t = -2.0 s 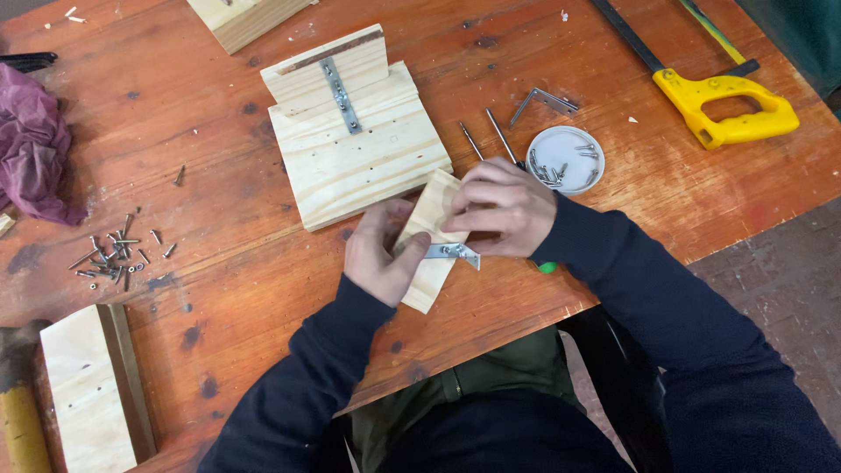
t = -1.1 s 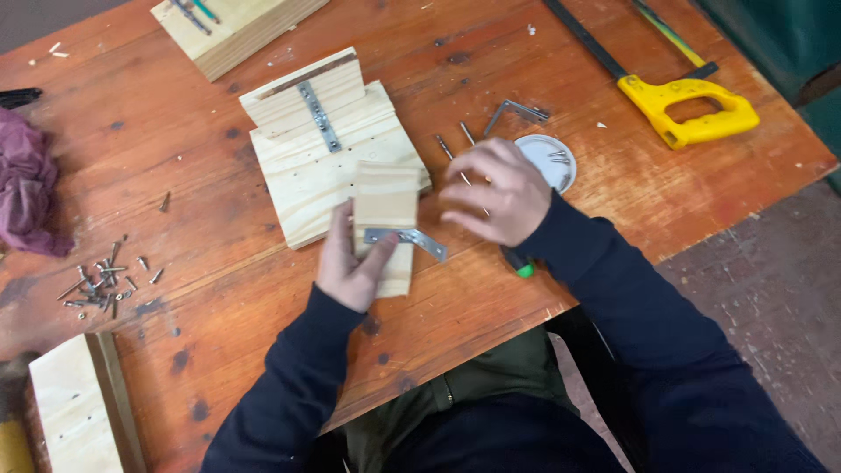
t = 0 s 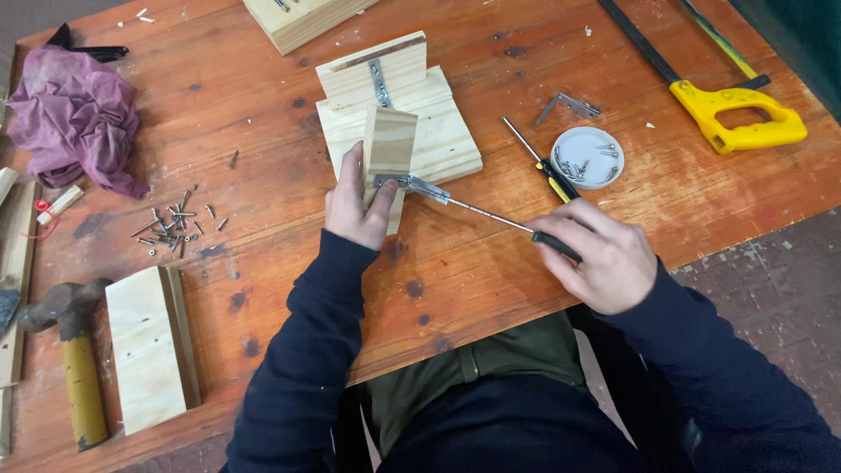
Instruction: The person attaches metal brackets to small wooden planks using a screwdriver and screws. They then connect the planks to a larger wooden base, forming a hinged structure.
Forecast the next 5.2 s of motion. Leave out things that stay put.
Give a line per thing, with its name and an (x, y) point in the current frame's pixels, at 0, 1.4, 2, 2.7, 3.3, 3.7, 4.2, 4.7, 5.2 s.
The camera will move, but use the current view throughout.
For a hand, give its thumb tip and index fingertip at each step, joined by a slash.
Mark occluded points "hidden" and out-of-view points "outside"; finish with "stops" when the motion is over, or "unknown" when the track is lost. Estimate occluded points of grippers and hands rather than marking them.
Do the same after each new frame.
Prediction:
small wooden plank with metal bracket: (388, 160) (399, 164) (393, 165) (379, 160) (377, 159) (375, 156) (365, 154) (377, 162) (377, 164)
long screwdriver with black and green handle: (523, 229) (525, 234) (516, 242) (497, 236) (502, 238) (501, 231) (485, 239) stops
left hand: (389, 180)/(369, 138) (397, 196)/(378, 158) (394, 194)/(372, 157) (382, 190)/(361, 154) (381, 191)/(356, 154) (374, 188)/(352, 156) (364, 189)/(342, 154) (375, 194)/(355, 159) (377, 197)/(356, 161)
right hand: (541, 241)/(532, 228) (543, 248)/(537, 233) (530, 258)/(530, 247) (516, 239)/(501, 236) (520, 246)/(508, 238) (511, 249)/(514, 229) (498, 254)/(485, 237) (499, 255)/(489, 243) (499, 262)/(491, 241)

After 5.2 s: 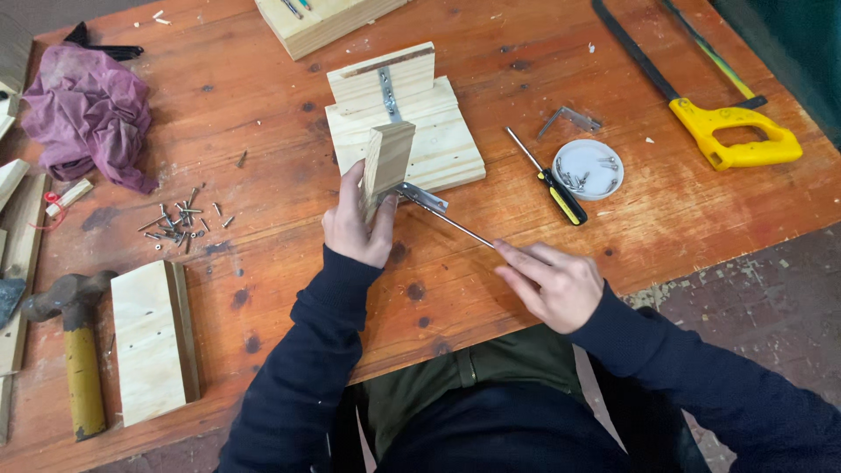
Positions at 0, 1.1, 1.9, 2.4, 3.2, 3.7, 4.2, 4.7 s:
small wooden plank with metal bracket: (386, 168) (391, 165) (377, 174) (398, 182) (487, 195) (488, 199) (489, 203) (472, 187)
long screwdriver with black and green handle: (488, 243) (495, 246) (498, 262) (525, 198) stops
left hand: (385, 200)/(365, 164) (392, 203)/(376, 163) (384, 188)/(363, 147) (397, 191)/(382, 158) (489, 206)/(478, 168) (490, 210)/(480, 177) (490, 213)/(481, 177) (480, 205)/(462, 165)
right hand: (503, 268)/(495, 247) (505, 266)/(490, 238) (498, 290)/(486, 256) (522, 214)/(528, 195) (596, 173)/(593, 170) (567, 163)/(560, 164) (579, 149)/(574, 151) (482, 193)/(475, 187)

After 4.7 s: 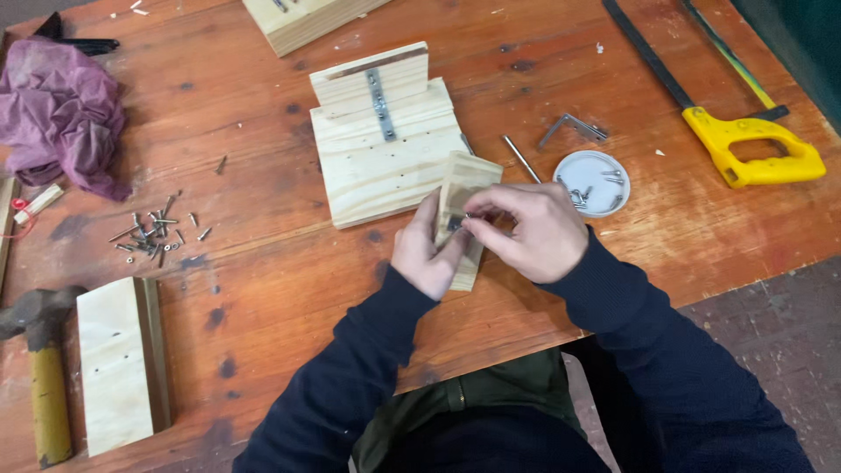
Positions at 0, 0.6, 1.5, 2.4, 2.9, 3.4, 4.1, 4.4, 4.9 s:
small wooden plank with metal bracket: (464, 208) (464, 204) (466, 206) (470, 206) (460, 204) (428, 180) (416, 170) stops
long screwdriver with black and green handle: (467, 143) (467, 143) (467, 143) (467, 143) (467, 143) (525, 227) (530, 277) stops
left hand: (471, 229)/(453, 183) (464, 235)/(450, 187) (461, 230)/(454, 213) (465, 237)/(452, 207) (454, 232)/(441, 202) (419, 220)/(406, 186) (402, 214)/(392, 179) stops
right hand: (473, 219)/(465, 212) (459, 226)/(461, 223) (464, 228)/(469, 230) (470, 234)/(469, 231) (518, 236)/(528, 229) (537, 266)/(540, 230) (545, 296)/(542, 276) stops

